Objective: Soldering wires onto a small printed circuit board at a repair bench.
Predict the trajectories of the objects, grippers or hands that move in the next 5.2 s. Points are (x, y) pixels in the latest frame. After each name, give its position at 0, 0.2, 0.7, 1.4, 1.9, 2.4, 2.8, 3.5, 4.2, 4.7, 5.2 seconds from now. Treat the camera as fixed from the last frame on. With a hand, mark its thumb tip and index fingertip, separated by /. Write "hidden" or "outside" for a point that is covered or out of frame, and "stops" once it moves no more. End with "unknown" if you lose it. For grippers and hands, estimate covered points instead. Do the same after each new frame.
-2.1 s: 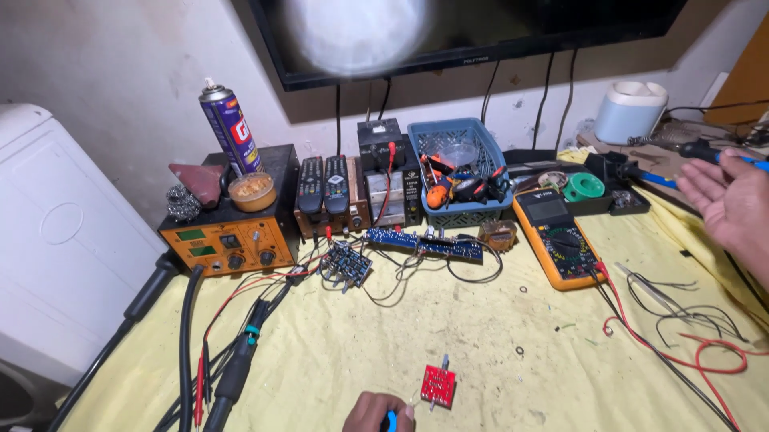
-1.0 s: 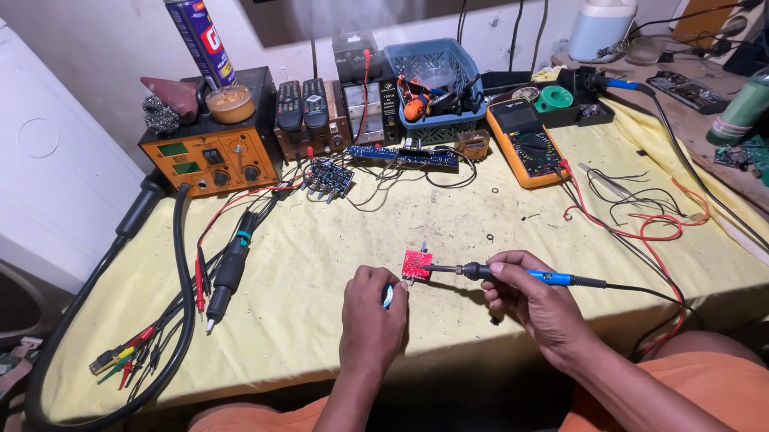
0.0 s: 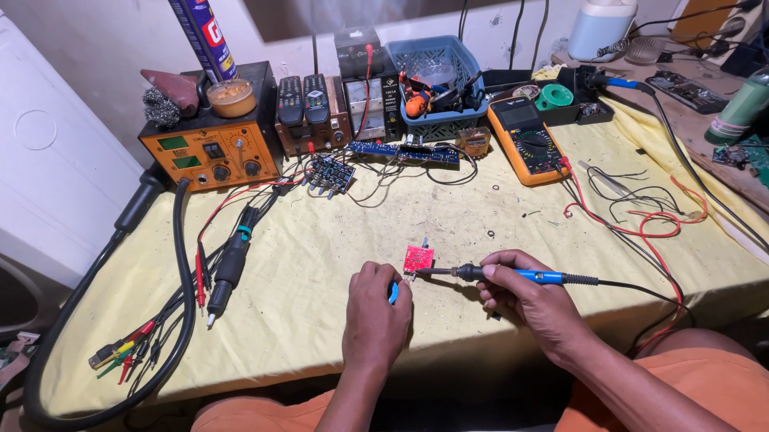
blue-handled soldering iron: (502, 274) (502, 274) (504, 274) (502, 274) (510, 272) (505, 274) (502, 273) (503, 273) (504, 273) (512, 268) (699, 115)
left hand: (400, 282)/(401, 292) (400, 282)/(401, 292) (401, 281)/(402, 291) (401, 281)/(400, 291) (401, 279)/(399, 288) (405, 279)/(404, 289) (404, 279)/(404, 289) (398, 276)/(399, 286) (397, 277)/(398, 286) (394, 267)/(394, 279) (395, 273)/(395, 285)
right hand: (485, 269)/(483, 269) (485, 269)/(483, 269) (485, 269)/(483, 269) (485, 270)/(483, 269) (490, 267)/(488, 267) (487, 269)/(484, 269) (485, 270)/(484, 269) (485, 270)/(484, 270) (486, 268)/(483, 269) (495, 262)/(492, 259) (679, 114)/(672, 103)

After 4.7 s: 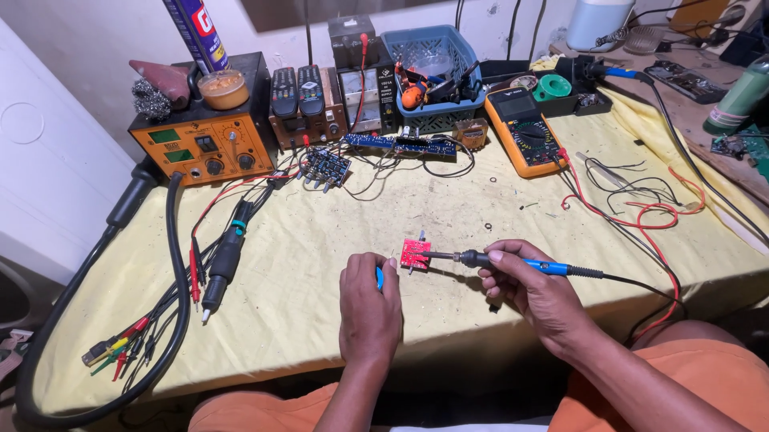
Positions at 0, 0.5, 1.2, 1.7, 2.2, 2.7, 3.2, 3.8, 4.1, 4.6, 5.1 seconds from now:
blue-handled soldering iron: (509, 262) (698, 107) (685, 19) (649, 39) (647, 36) stops
small red-backed circuit board: (416, 253) (416, 253) (416, 253) (416, 253) (416, 253) (416, 253) (418, 249) (424, 238) (421, 251) stops
left hand: (390, 261)/(390, 274) (391, 268)/(391, 279) (391, 279)/(389, 290) unknown
right hand: (492, 255)/(489, 252) (679, 104)/(672, 92) (681, 10)/(674, 24) (647, 31)/(643, 34) unknown

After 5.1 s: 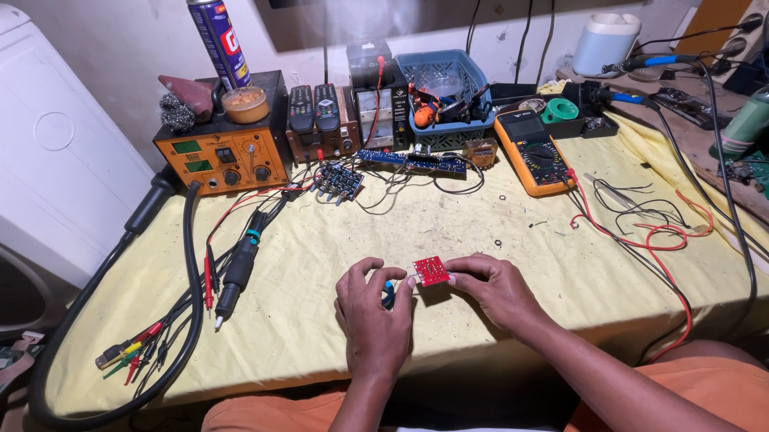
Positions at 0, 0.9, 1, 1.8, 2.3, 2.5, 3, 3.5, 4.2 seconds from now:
left hand: (410, 282)/(407, 280) (409, 282)/(407, 280) (409, 281)/(407, 279) (406, 289)/(409, 282) (409, 291)/(413, 292) (410, 292)/(414, 291) (408, 294)/(415, 278) (409, 297)/(420, 287) (408, 296)/(419, 291)
right hand: (448, 279)/(440, 268) (449, 279)/(441, 269) (449, 278)/(440, 268) (442, 271)/(453, 284) (450, 255)/(440, 256) (458, 247)/(446, 244) (436, 291)/(447, 275) (443, 287)/(439, 267) (596, 200)/(590, 189)

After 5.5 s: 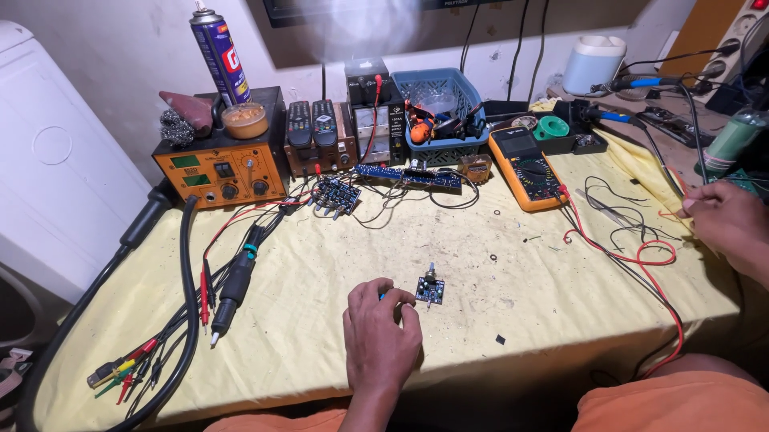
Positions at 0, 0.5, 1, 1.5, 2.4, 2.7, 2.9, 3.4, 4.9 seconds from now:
short orange wire: (685, 212) (636, 186) (472, 295) (434, 309) (418, 290) (418, 287) (414, 290) (409, 288) (417, 282)
left hand: (403, 309)/(414, 307) (400, 304)/(408, 294) (447, 284)/(455, 278) (381, 282)/(414, 285) (355, 288)/(351, 289) (345, 292)/(345, 293) (342, 293)/(340, 299) (333, 290)/(339, 296) (346, 280)/(341, 282)
right hand: (688, 199)/(686, 200) (648, 158)/(643, 150) (478, 266)/(473, 267) (484, 274)/(487, 285) (473, 274)/(476, 281) (481, 273)/(477, 282) (480, 275)/(476, 282) (478, 277)/(476, 287) (486, 271)/(481, 280)

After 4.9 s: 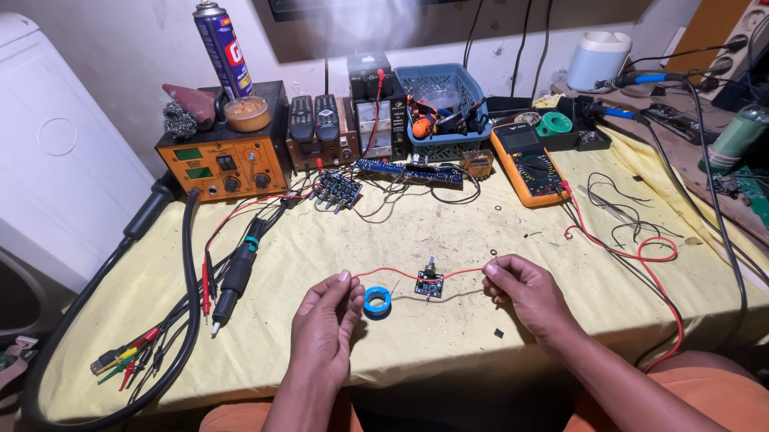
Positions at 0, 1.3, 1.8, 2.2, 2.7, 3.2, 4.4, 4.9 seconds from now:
short orange wire: (418, 277) (414, 271) (419, 267) (417, 270) (418, 264) (416, 286) (320, 294) (324, 294)
left hand: (347, 275)/(342, 277) (340, 288)/(343, 288) (342, 275)/(348, 276) (341, 277)/(352, 281) (345, 278)/(341, 280) (339, 288)/(345, 280) (339, 280)/(344, 283) (332, 279)/(343, 301)
right hand: (488, 269)/(483, 277) (487, 271)/(483, 273) (490, 271)/(486, 273) (488, 272)/(484, 275) (488, 273)/(484, 274) (482, 280)/(480, 279) (438, 277)/(446, 245) (424, 294)/(425, 259)

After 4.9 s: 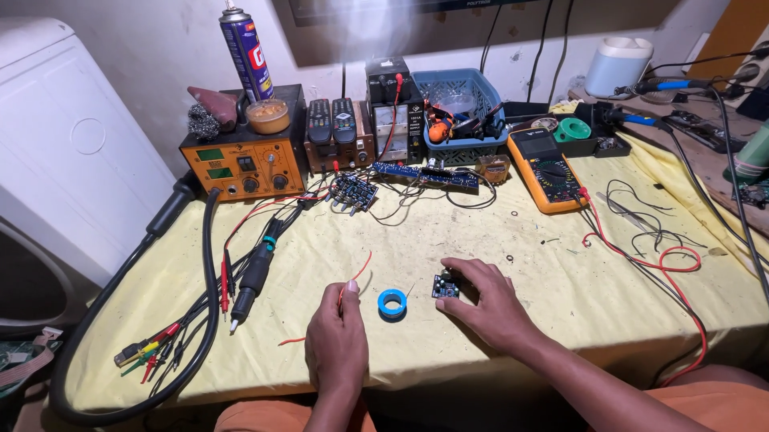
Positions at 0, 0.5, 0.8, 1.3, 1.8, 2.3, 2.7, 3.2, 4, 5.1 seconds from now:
small red-backed circuit board: (446, 286) (447, 283) (449, 284) (459, 268) (474, 256) (471, 263) (460, 268) (456, 287) stops
short orange wire: (340, 298) (343, 298) (346, 297) (348, 296) (351, 294) (350, 294) (349, 295) (352, 296) (379, 306) (397, 322)
left hand: (348, 283)/(359, 305) (352, 285)/(362, 308) (355, 286)/(362, 309) (357, 286)/(363, 308) (359, 285)/(364, 307) (359, 286)/(363, 309) (355, 287)/(360, 302) (357, 287)/(362, 300) (409, 296)/(417, 301) (441, 320)/(445, 334)
right hand: (439, 300)/(441, 265) (439, 290)/(444, 263) (440, 294)/(437, 271) (465, 264)/(459, 255) (475, 267)/(463, 258) (471, 276)/(461, 262) (472, 262)/(461, 264) (465, 267)/(462, 270) (460, 276)/(454, 286) (469, 315)/(466, 320)

